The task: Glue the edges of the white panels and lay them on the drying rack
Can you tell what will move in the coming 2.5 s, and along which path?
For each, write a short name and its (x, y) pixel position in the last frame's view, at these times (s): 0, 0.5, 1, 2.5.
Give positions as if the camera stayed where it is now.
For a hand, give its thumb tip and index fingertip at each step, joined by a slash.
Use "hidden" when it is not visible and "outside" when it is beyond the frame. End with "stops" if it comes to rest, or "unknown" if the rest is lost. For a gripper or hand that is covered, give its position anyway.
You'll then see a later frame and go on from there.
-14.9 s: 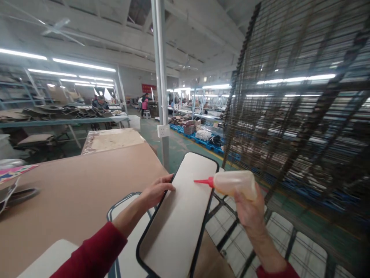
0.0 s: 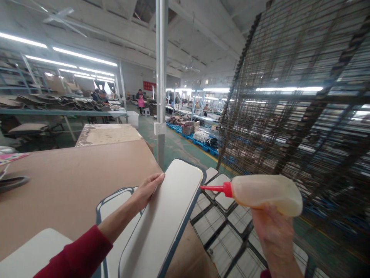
squeeze glue bottle with red nozzle: (262, 192) (253, 180) (241, 183) (233, 196)
white panel with dark border: (164, 222) (170, 231) (165, 238) (159, 238)
left hand: (168, 175)/(166, 182) (169, 188)/(168, 194) (165, 196)/(167, 202) (165, 181)/(170, 184)
right hand: (265, 196)/(273, 182) (256, 183)/(261, 175) (244, 187)/(247, 179) (238, 198)/(241, 186)

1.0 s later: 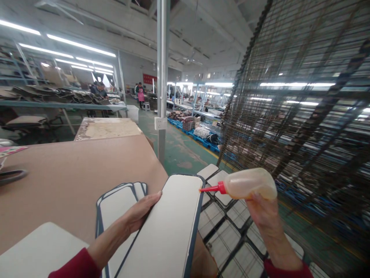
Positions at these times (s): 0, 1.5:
squeeze glue bottle with red nozzle: (247, 184) (238, 197)
left hand: (167, 194)/(168, 201) (166, 179)/(171, 181)
right hand: (251, 188)/(254, 179) (245, 200)/(247, 187)

